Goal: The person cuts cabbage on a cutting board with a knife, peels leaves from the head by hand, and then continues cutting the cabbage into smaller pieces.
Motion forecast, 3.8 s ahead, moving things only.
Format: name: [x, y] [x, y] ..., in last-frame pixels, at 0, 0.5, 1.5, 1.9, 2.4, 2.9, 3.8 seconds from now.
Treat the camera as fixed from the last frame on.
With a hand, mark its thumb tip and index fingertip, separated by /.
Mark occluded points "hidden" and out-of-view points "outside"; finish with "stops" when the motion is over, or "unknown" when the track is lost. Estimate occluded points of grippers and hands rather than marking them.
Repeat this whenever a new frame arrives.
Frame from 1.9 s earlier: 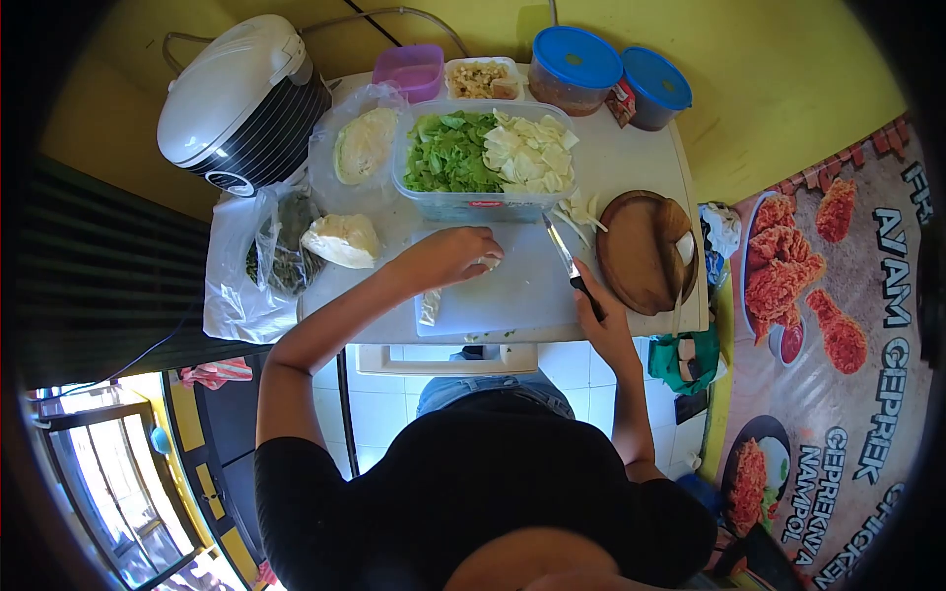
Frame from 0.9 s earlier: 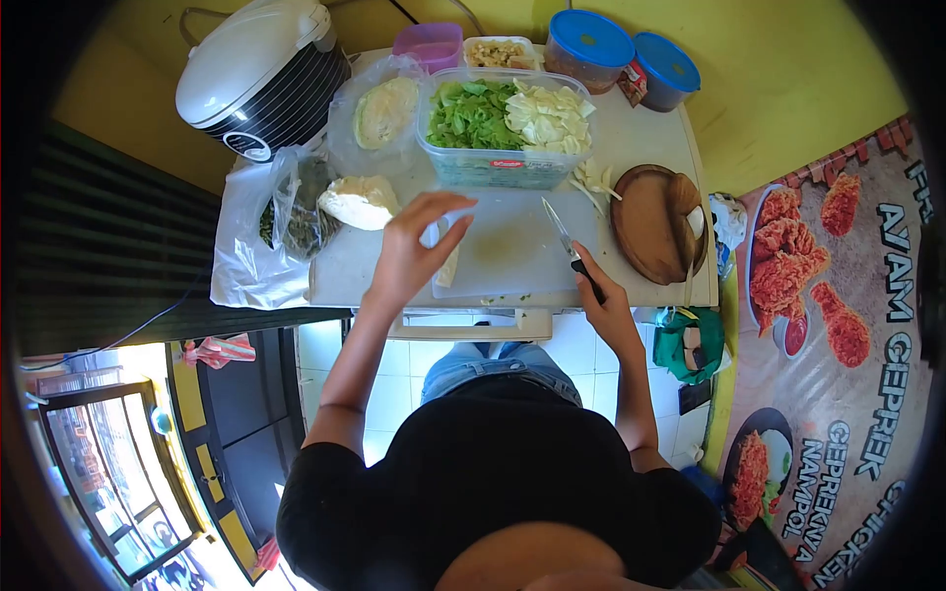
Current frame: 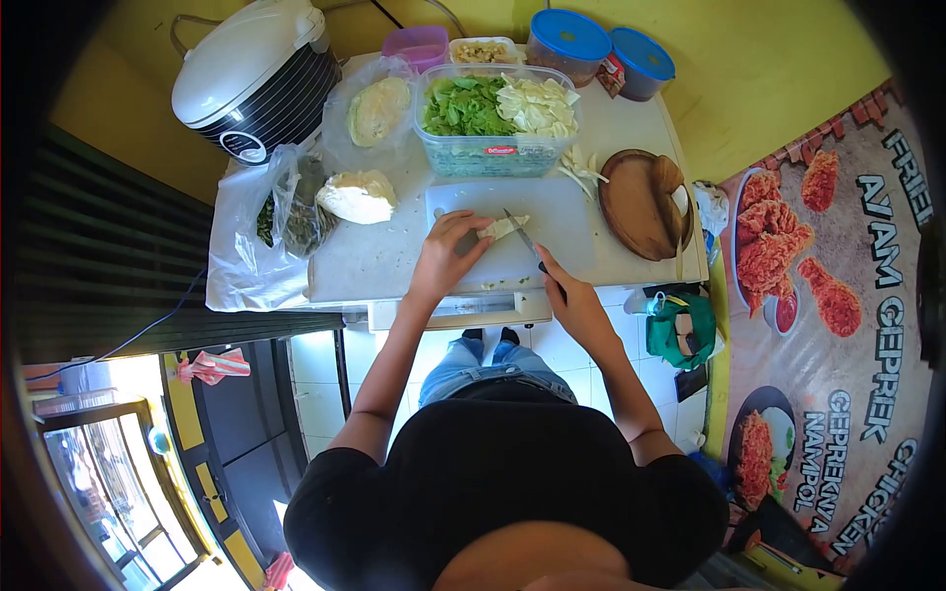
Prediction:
black-handled kitchen knife: [534, 251] [534, 259] [533, 269] [518, 267] [524, 275] [569, 254] [576, 224]
left hand: [486, 241]/[487, 222] [487, 241]/[483, 224] [486, 245]/[481, 221] [480, 247]/[475, 221] [478, 246]/[474, 222] [521, 251]/[526, 219] [559, 95]/[526, 108]
right hand: [545, 282]/[538, 246] [544, 288]/[539, 249] [545, 295]/[536, 259] [528, 290]/[518, 253] [534, 301]/[526, 261] [572, 278]/[569, 242] [578, 249]/[576, 216]

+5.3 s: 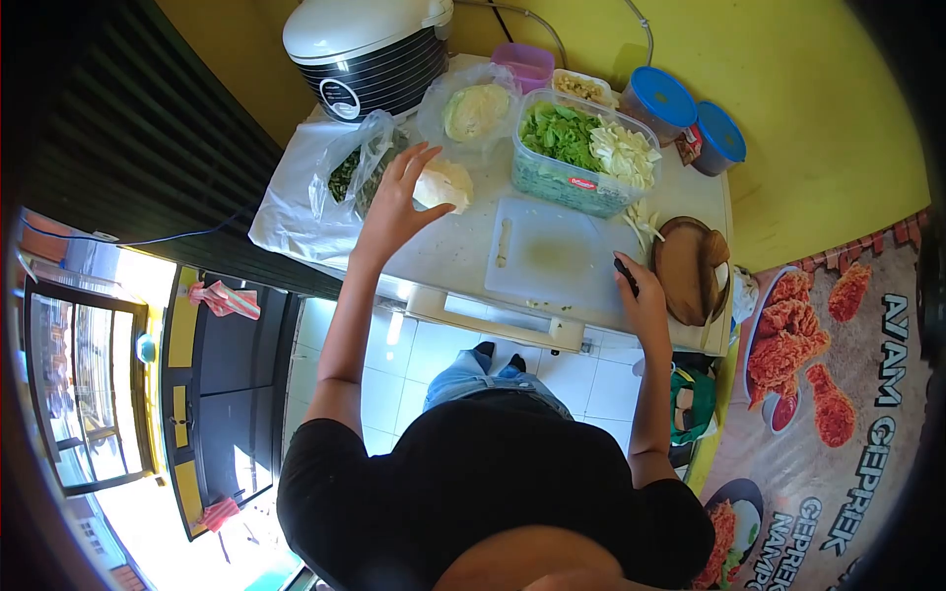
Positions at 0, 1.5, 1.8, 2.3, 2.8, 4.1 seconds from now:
cabbage wedge: [442, 186] [539, 242] [540, 243] [538, 242] [533, 237] [530, 240]
left hand: [448, 209]/[442, 151] [532, 251]/[524, 203] [532, 250]/[524, 203] [526, 244]/[519, 201] [524, 238]/[513, 202] [523, 240]/[513, 192]
right hand: [619, 274]/[620, 252] [518, 281]/[534, 242] [522, 281]/[535, 257] [515, 281]/[528, 257] [516, 276]/[537, 260] [520, 288]/[535, 235]

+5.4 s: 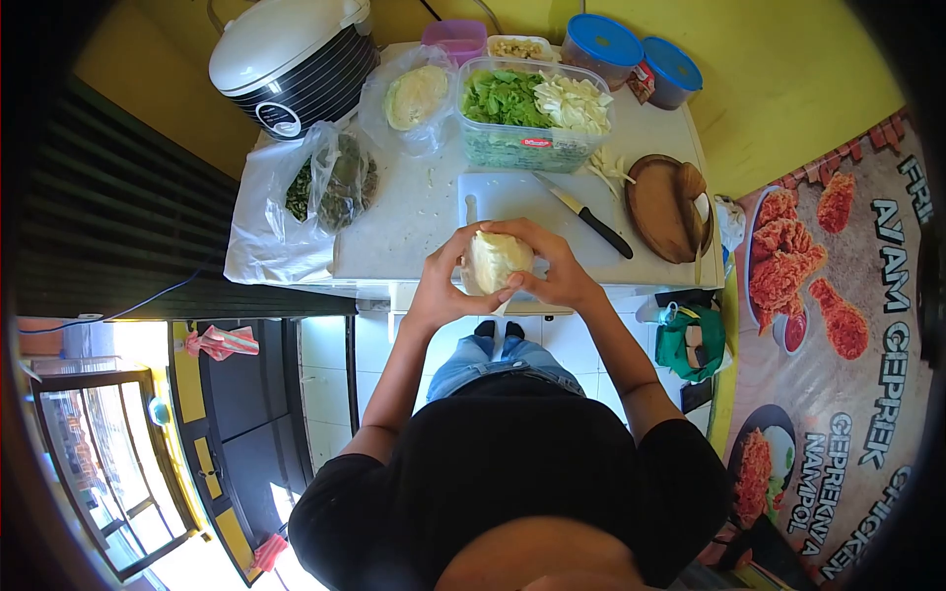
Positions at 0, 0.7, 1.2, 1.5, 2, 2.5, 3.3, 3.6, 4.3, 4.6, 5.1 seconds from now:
cabbage wedge: [500, 262] [501, 233] [496, 219] [498, 220] [504, 224] [495, 231] [504, 234] [503, 239] [483, 241] [459, 214] [476, 240]
small cabbage leaf: hidden hidden hidden hidden [515, 193] [521, 197] [532, 202] [534, 207] [570, 191] [517, 202] [511, 202]
left hand: [505, 291]/[485, 223] [505, 266]/[507, 206] [508, 247]/[498, 192] [508, 245]/[496, 192] [510, 250]/[494, 194] [517, 261]/[480, 183] [528, 259]/[480, 207] [518, 269]/[482, 210] [502, 264]/[466, 211] [410, 203]/[438, 189] [430, 223]/[465, 203]
right hand: [506, 280]/[490, 224] [517, 246]/[500, 202] [511, 226]/[497, 190] [512, 218]/[504, 191] [528, 201]/[520, 189] [501, 222]/[490, 200] [548, 180]/[524, 199] [551, 177]/[531, 194] [553, 178]/[531, 178] [513, 211]/[518, 170] [493, 259]/[483, 207]

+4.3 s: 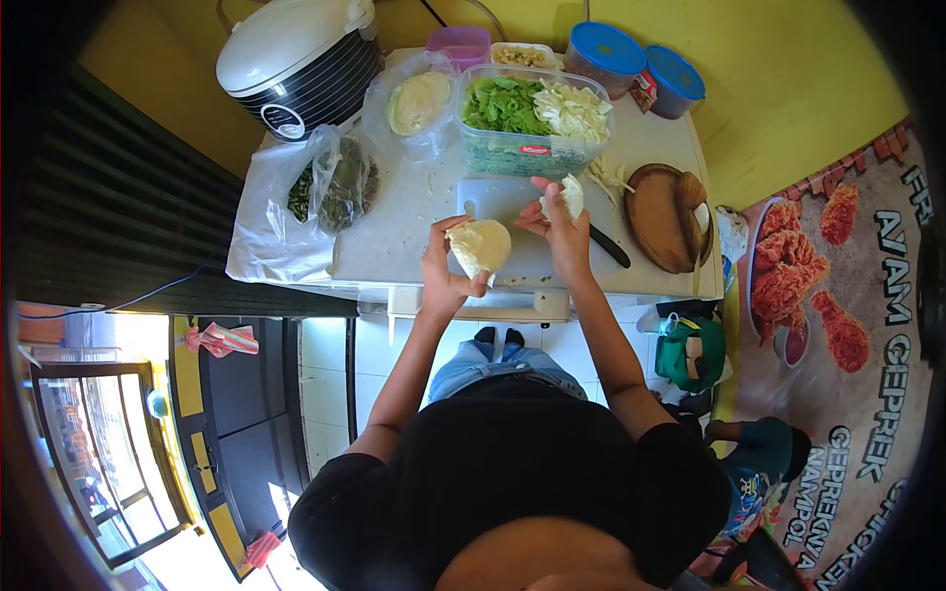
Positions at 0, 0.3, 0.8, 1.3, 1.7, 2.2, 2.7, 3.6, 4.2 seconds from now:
cabbage wedge: [479, 247] [456, 220] [471, 245] [475, 251] [450, 235] [451, 208] [488, 217] [490, 248] [496, 260]
small cabbage leaf: [566, 198] [514, 208] [500, 212] stops
left hand: [497, 270]/[464, 216] [408, 208]/[436, 194] [426, 227]/[462, 209] [436, 223]/[469, 214] [402, 210]/[443, 201] [399, 195]/[424, 180] [462, 223]/[456, 198] [494, 279]/[458, 182] [500, 273]/[480, 194]
right hand: [550, 185]/[529, 185] [511, 218]/[517, 177] [487, 264]/[478, 213] [488, 273]/[491, 229] [485, 276]/[506, 259] [489, 226]/[489, 199] [490, 262]/[493, 188] [506, 268]/[504, 222] [499, 251]/[491, 226]

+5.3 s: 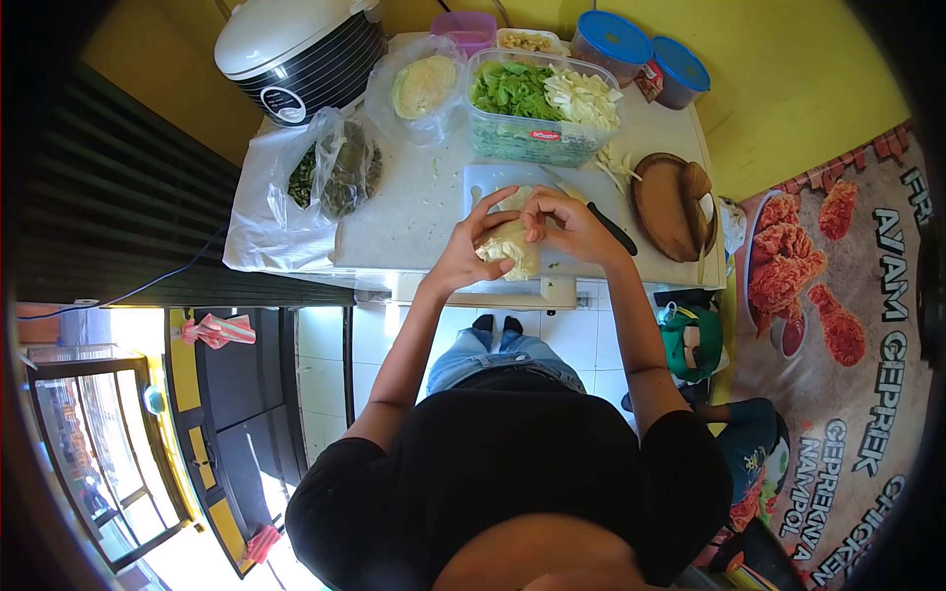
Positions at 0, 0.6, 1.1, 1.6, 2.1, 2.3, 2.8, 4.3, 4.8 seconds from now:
cabbage wedge: [510, 248] [506, 249] [501, 243] [500, 238] [499, 230] [497, 230] [505, 230] [505, 246] [500, 243]
large cabbage leaf: hidden hidden hidden hidden hidden hidden [525, 211] [573, 243] [537, 281]
left hand: [513, 267]/[513, 188] [503, 257]/[513, 186] [495, 243]/[509, 180] [492, 237]/[507, 180] [491, 228]/[499, 179] [486, 227]/[498, 185] [517, 252]/[460, 181] [513, 274]/[488, 199] [502, 227]/[493, 195]
right hand: [521, 244]/[530, 231] [514, 249]/[516, 226] [528, 237]/[531, 225] [510, 266]/[520, 234] [508, 255]/[524, 236] [500, 258]/[517, 240] [498, 252]/[530, 184] [545, 244]/[526, 197] [493, 282]/[515, 218]

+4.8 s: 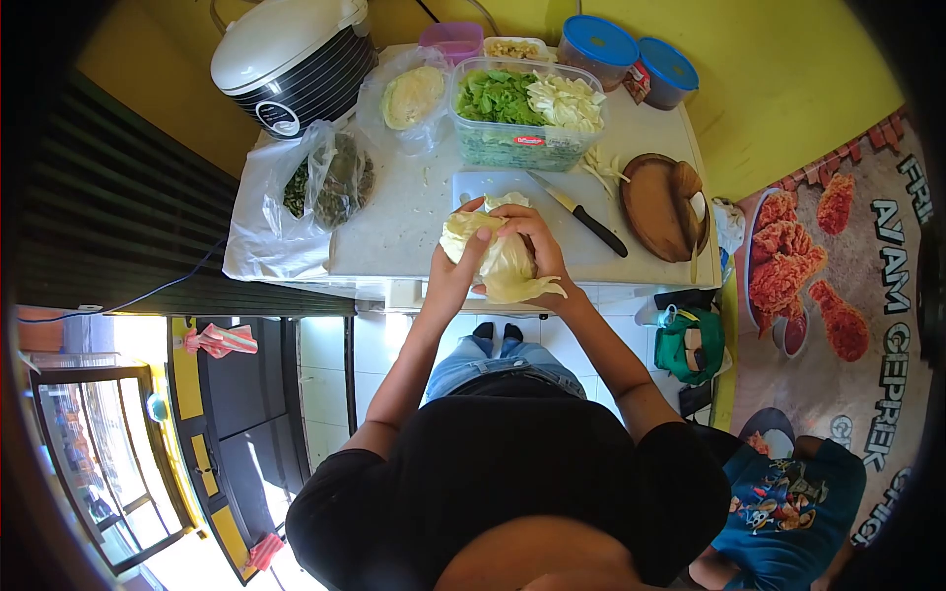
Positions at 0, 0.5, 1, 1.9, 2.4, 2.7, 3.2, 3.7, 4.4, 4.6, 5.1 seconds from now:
cabbage wedge: [485, 247] [485, 247] [486, 255] [479, 232] [493, 254] [466, 240] [433, 233] [480, 211] [490, 244] [497, 254] [496, 263]
large cabbage leaf: [522, 284] [540, 276] [557, 244] [540, 267] [582, 218] [575, 203] [506, 210] [507, 205] [507, 195] stops
left hand: [486, 231]/[479, 201] [490, 242]/[480, 198] [497, 256]/[482, 200] [516, 244]/[474, 198] [515, 260]/[476, 224] [468, 236]/[449, 216] [401, 217]/[416, 207] [463, 218]/[453, 196] [474, 246]/[473, 218] [485, 262]/[478, 223] [498, 286]/[480, 238]
right hand: [479, 285]/[498, 222] [490, 284]/[515, 222] [538, 224]/[520, 217] [506, 229]/[502, 214] [547, 204]/[530, 208] [546, 190]/[545, 172] [505, 259]/[505, 167] [504, 226]/[496, 181] [533, 223]/[501, 209] [556, 212]/[505, 222] [554, 201]/[517, 232]

